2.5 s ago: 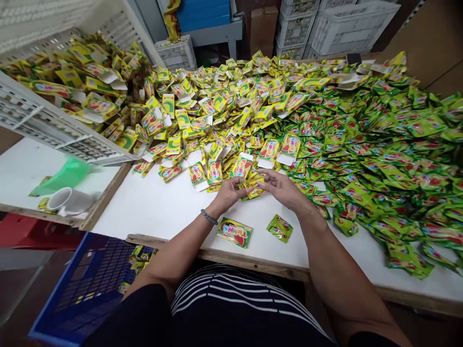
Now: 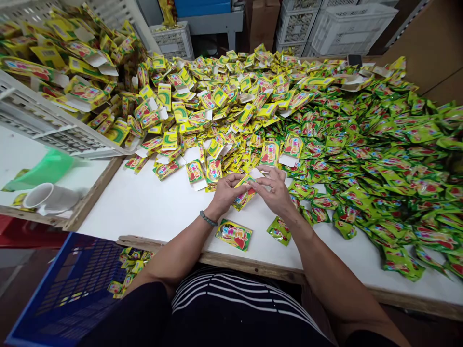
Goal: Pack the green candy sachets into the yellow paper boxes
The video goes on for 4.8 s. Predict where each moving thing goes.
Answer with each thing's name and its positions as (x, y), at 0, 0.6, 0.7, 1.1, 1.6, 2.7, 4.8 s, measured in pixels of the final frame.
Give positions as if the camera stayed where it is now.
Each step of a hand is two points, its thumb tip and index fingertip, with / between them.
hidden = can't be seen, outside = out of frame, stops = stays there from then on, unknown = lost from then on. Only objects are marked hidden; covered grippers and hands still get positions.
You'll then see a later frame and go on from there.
yellow paper box: (244, 192) (241, 187) (242, 188) (244, 192) (246, 195) (237, 191) (224, 245)
green candy sachet: (279, 230) (279, 230) (279, 230) (279, 230) (279, 230) (279, 230) (270, 184)
left hand: (253, 187)/(247, 180) (248, 181)/(245, 174) (248, 182)/(246, 174) (251, 184)/(240, 174) (253, 187)/(244, 175) (244, 180)/(236, 170) unknown
right hand: (252, 182)/(249, 187) (250, 182)/(246, 183) (251, 182)/(249, 178) (252, 183)/(251, 180) (255, 183)/(253, 180) (246, 187)/(242, 175) (266, 184)/(267, 182)

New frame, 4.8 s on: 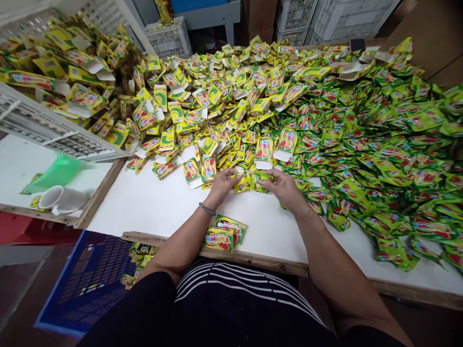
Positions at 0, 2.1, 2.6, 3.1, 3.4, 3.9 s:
yellow paper box: (208, 169) (247, 184) (238, 192) (233, 195) (234, 195) (231, 189)
green candy sachet: (262, 181) (264, 171) (248, 180) (242, 182) (243, 184) hidden
right hand: (258, 182)/(260, 179) (258, 175)/(266, 170) (251, 176)/(253, 176) (248, 180)/(251, 182) (247, 185)/(251, 186) (243, 181)/(244, 175)

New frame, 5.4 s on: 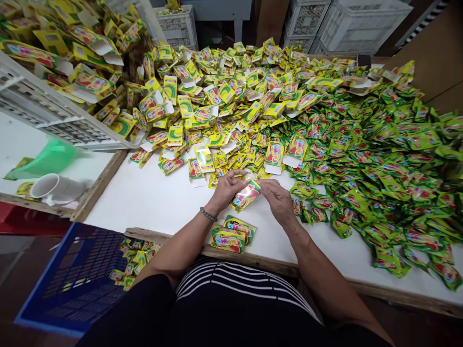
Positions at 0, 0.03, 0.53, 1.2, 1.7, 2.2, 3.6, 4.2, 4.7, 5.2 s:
yellow paper box: (246, 195) (247, 195) (256, 218) stops
yellow paper box: (274, 154) (274, 154) (273, 153) (240, 184) (236, 198) (234, 184) (243, 189) stops
left hand: (252, 183)/(247, 175) (252, 183)/(247, 175) (262, 213)/(263, 207) (233, 171)/(235, 175) (241, 199)/(236, 193) (238, 178)/(233, 176) (249, 187)/(247, 175) (247, 179)/(245, 173) (242, 173)/(239, 165) (245, 175)/(247, 170)
right hand: (259, 188)/(251, 182) (258, 189)/(250, 181) (270, 166)/(271, 166) (251, 193)/(249, 172) (258, 166)/(253, 154) unknown

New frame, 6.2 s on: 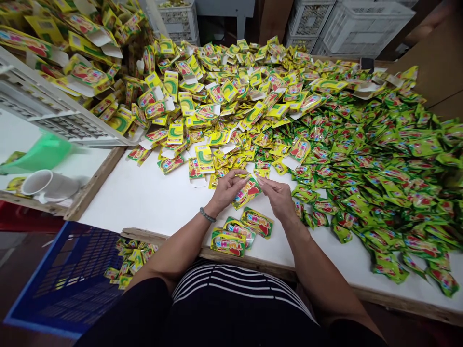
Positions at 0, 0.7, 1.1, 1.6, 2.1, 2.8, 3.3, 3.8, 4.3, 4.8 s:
yellow paper box: (247, 192) (242, 192) (253, 223) (257, 227) stops
green candy sachet: hidden hidden hidden hidden hidden (251, 173) (255, 183) hidden hidden hidden
small yellow sachet: (263, 170) (263, 170) (263, 170) (263, 170) (263, 170) (266, 189) (263, 187) (331, 165) (328, 164) (332, 165)
left hand: (250, 180)/(248, 175) (247, 179)/(244, 172) (266, 212)/(268, 204) (263, 164)/(256, 161) (260, 165)/(256, 161) (250, 178)/(243, 174) (266, 188)/(257, 180) (290, 151)/(291, 137) (278, 163)/(284, 163) (274, 157)/(285, 154)
right hand: (258, 182)/(253, 176) (250, 189)/(245, 173) (283, 165)/(279, 157) (295, 169)/(291, 159) (283, 170)/(278, 165) (268, 181)/(271, 184) (269, 176)/(271, 179) (333, 160)/(331, 162) (319, 157)/(322, 156) (317, 159)/(321, 157)

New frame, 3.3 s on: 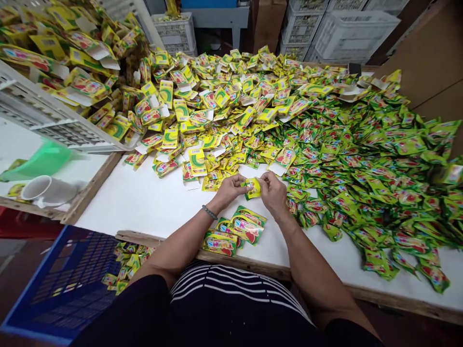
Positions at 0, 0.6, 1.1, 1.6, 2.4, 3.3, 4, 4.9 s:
yellow paper box: (285, 157) (285, 157) hidden hidden (264, 184) (250, 193) (250, 193) (247, 189)
small yellow sachet: (252, 188) (316, 166) (312, 165) (316, 165) (299, 167) (270, 175) (265, 179) (255, 176)
left hand: (255, 190)/(248, 182) (279, 153)/(279, 140) (268, 165)/(275, 165) (265, 160)/(276, 156) (260, 188)/(268, 175) (257, 191)/(255, 185) (257, 193)/(253, 185) (254, 186)/(250, 178)
right hand: (259, 178)/(261, 181) (319, 161)/(319, 163) (306, 159)/(310, 158) (304, 161)/(309, 159) (296, 162)/(299, 158) (266, 173)/(267, 168) (258, 181)/(259, 176) (258, 176)/(262, 173)

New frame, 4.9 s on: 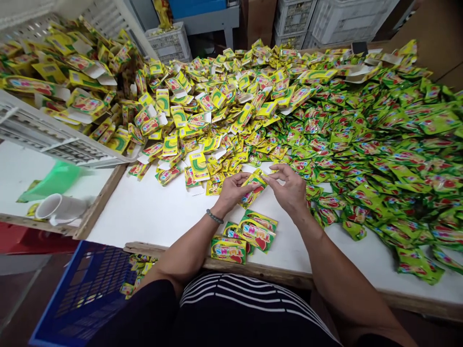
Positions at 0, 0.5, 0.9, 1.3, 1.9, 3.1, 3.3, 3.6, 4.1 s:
yellow paper box: (252, 190) (249, 191) (241, 184) (245, 182) (245, 188) (244, 186) (243, 185) (242, 185) (261, 231)
left hand: (258, 187)/(254, 178) (256, 186)/(250, 177) (246, 177)/(238, 166) (245, 174)/(244, 170) (248, 178)/(245, 173) (245, 176)/(241, 170) (243, 174)/(239, 169) (241, 173)/(237, 171) (240, 231)/(239, 210)
right hand: (262, 176)/(266, 171) (255, 181)/(255, 169) (252, 181)/(252, 175) (259, 177)/(261, 164) (256, 179)/(251, 170) (257, 181)/(252, 176) (255, 183)/(249, 176) (250, 185)/(247, 174) (258, 226)/(260, 208)

